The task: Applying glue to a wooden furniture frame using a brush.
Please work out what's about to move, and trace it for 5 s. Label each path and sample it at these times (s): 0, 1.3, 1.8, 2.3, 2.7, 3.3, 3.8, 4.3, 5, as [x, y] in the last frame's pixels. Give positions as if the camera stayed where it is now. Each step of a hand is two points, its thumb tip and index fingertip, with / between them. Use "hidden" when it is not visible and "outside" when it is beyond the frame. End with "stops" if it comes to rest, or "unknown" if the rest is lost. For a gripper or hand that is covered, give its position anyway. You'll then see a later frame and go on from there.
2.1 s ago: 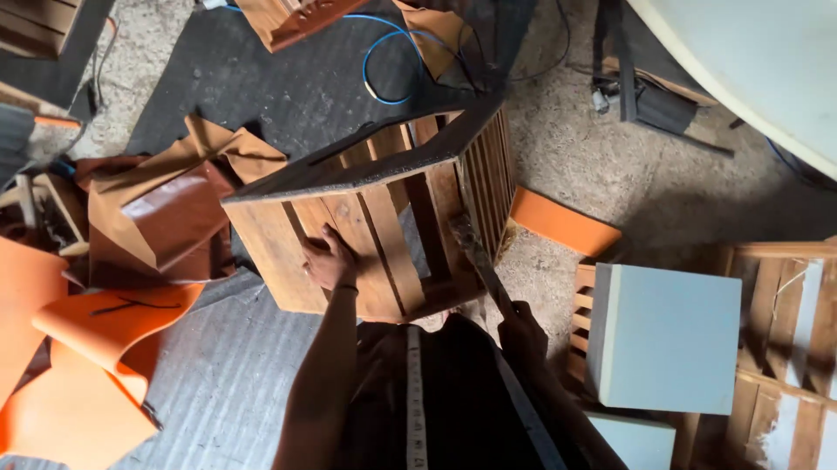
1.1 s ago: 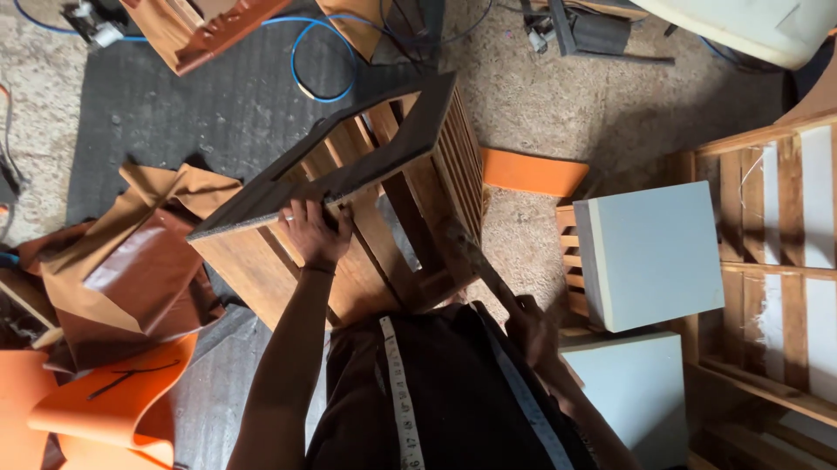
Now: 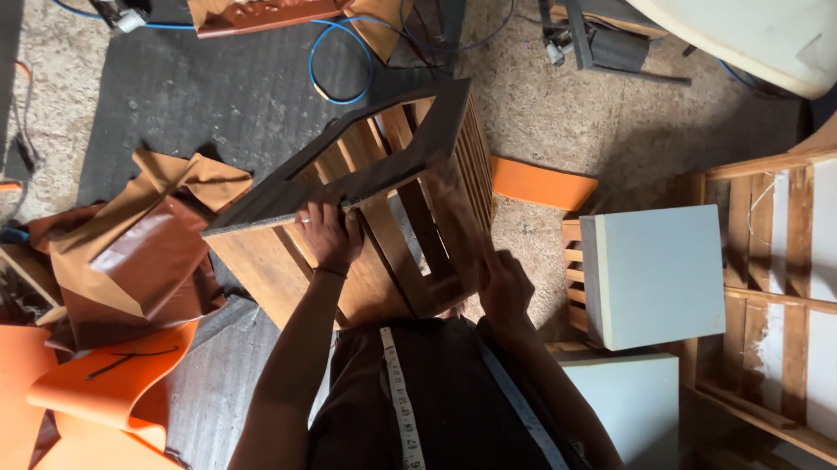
slatted wooden furniture frame: [369, 209] [352, 218] [351, 221] [350, 220] [348, 219] [352, 215] [353, 212] [351, 219] [346, 220]
long wooden-handled glue brush: [481, 245] [459, 249] [440, 252] [465, 248] [465, 248] [487, 237] [496, 242] [452, 237] [460, 240]
left hand: [353, 215]/[337, 198] [340, 221]/[334, 199] stops
right hand: [480, 264]/[484, 236] [465, 280]/[453, 247] [450, 268]/[440, 250] [490, 274]/[471, 244] [492, 276]/[469, 244] [501, 265]/[487, 235] [510, 273]/[495, 241] [461, 263]/[456, 240] [459, 260]/[458, 239]

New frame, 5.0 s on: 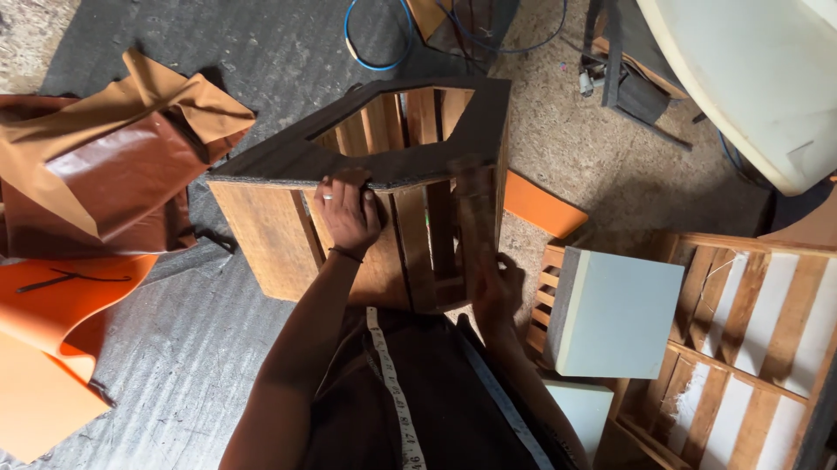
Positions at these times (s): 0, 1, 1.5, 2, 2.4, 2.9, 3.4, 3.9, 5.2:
slatted wooden furniture frame: [375, 196] [369, 196] [375, 193] [373, 188] [379, 187] [393, 182] [405, 183] [413, 183] [449, 181]
long wooden-handled glue brush: [484, 245] [440, 248] [446, 249] [476, 242] [474, 247] [515, 249] [512, 210] [515, 230] [546, 283]
left hand: [366, 194]/[364, 173] [360, 192]/[361, 175] [362, 191]/[363, 173] [362, 188]/[363, 170] [363, 185]/[365, 169] [366, 184]/[364, 165] [432, 228]/[361, 198] [447, 220]/[386, 190] [458, 199]/[400, 167]
right hand: [477, 265]/[483, 244] [445, 275]/[445, 251] [459, 275]/[453, 253] [473, 270]/[480, 245] [481, 269]/[481, 244] [513, 271]/[522, 248] [511, 239]/[519, 210] [517, 263]/[522, 236] [555, 304]/[553, 281]

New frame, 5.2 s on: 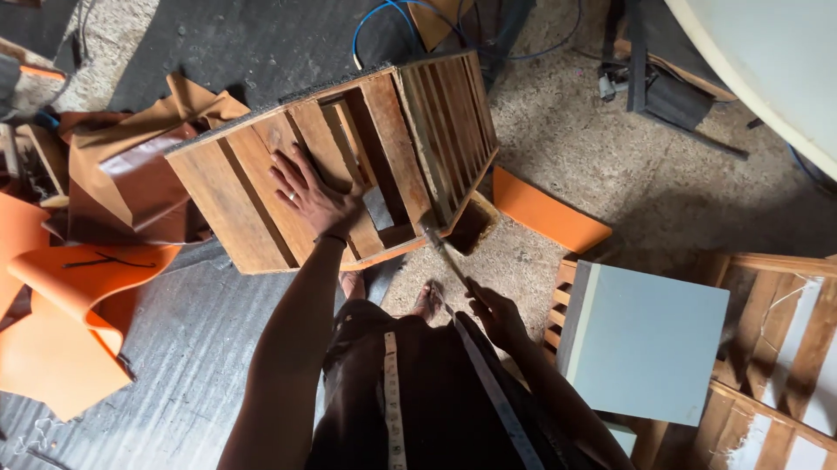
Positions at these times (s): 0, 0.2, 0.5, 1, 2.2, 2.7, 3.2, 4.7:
slatted wooden furniture frame: [347, 163] [340, 164] [333, 164] [323, 175] [314, 170] [320, 168] [323, 166] [328, 160]
long wooden-handled glue brush: [460, 277] [456, 268] [458, 255] [451, 230] [448, 248] [438, 230] [448, 268] [456, 277]
right hand: [469, 300]/[468, 276] [463, 282]/[460, 262] [469, 267]/[463, 278] [460, 240]/[460, 256] [457, 260]/[457, 277] [445, 238]/[444, 256] [456, 284]/[454, 298] [466, 292]/[456, 305]

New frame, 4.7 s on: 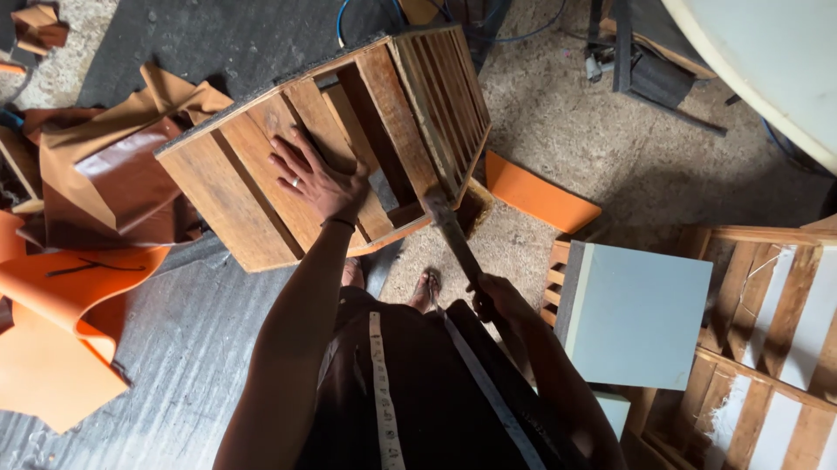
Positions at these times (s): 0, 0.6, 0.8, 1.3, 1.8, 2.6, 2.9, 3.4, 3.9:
slatted wooden furniture frame: [335, 149] [337, 154] [344, 150] [362, 140] [380, 137] [377, 142] stops
long wooden-handled glue brush: [468, 264] [456, 241] [473, 271] [497, 262] [497, 249] [481, 269] [467, 281] [463, 283] [481, 273]
left hand: [362, 167]/[290, 133] [364, 169]/[292, 138] [363, 170]/[290, 136] [358, 162]/[284, 139] [354, 169]/[287, 136] [365, 158]/[292, 134] [368, 158]/[295, 135] [374, 157]/[300, 132] [375, 154]/[298, 134]
right hand: [479, 278]/[469, 292] [466, 241]/[452, 257] [482, 273]/[470, 288] [502, 263]/[494, 277] [502, 266]/[508, 241] [487, 292]/[490, 266] [483, 301]/[469, 306] [483, 293]/[464, 312] [491, 286]/[476, 302]

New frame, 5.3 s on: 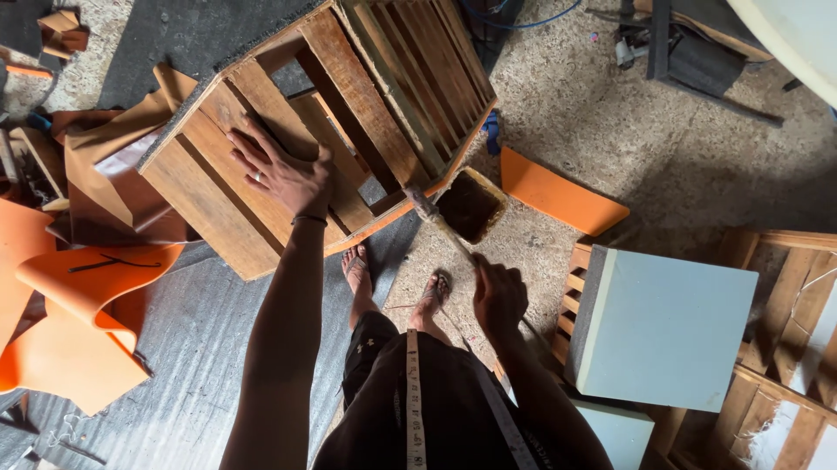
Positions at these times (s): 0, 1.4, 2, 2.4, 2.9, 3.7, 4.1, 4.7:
right hand: [476, 267]/[476, 250] [465, 266]/[476, 245] [462, 266]/[474, 244] [466, 266]/[481, 243] [461, 270]/[474, 248] [460, 273]/[472, 252] [462, 271]/[476, 249] [466, 268]/[479, 246]

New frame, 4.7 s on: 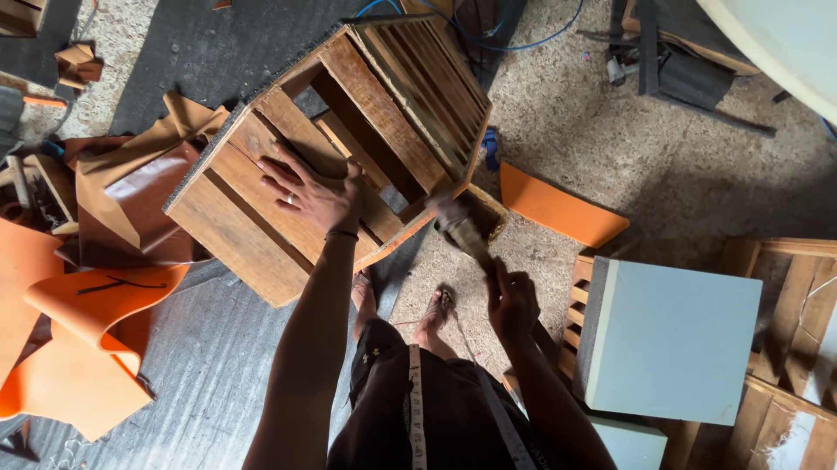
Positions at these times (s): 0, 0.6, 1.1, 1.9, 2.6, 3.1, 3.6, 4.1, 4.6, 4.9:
long wooden-handled glue brush: [485, 264] [474, 271] [500, 245] [491, 250] [518, 244] [515, 224] [453, 142] [463, 168] [554, 294] [547, 293]
left hand: [359, 157]/[274, 146] [356, 156]/[272, 148] [357, 157]/[273, 150] [357, 155]/[273, 150] [357, 160]/[276, 152] [357, 162]/[278, 157] [362, 171]/[282, 167] [367, 177]/[287, 160] [350, 173]/[290, 164] [326, 197]/[268, 188]
right hand: [483, 278]/[496, 257] [475, 287]/[486, 264] [501, 267]/[517, 248] [492, 273]/[508, 254] [517, 264]/[532, 244] [522, 237]/[520, 218] [467, 156]/[465, 149] [478, 192]/[478, 177] [554, 305]/[551, 303] [549, 304]/[545, 300]

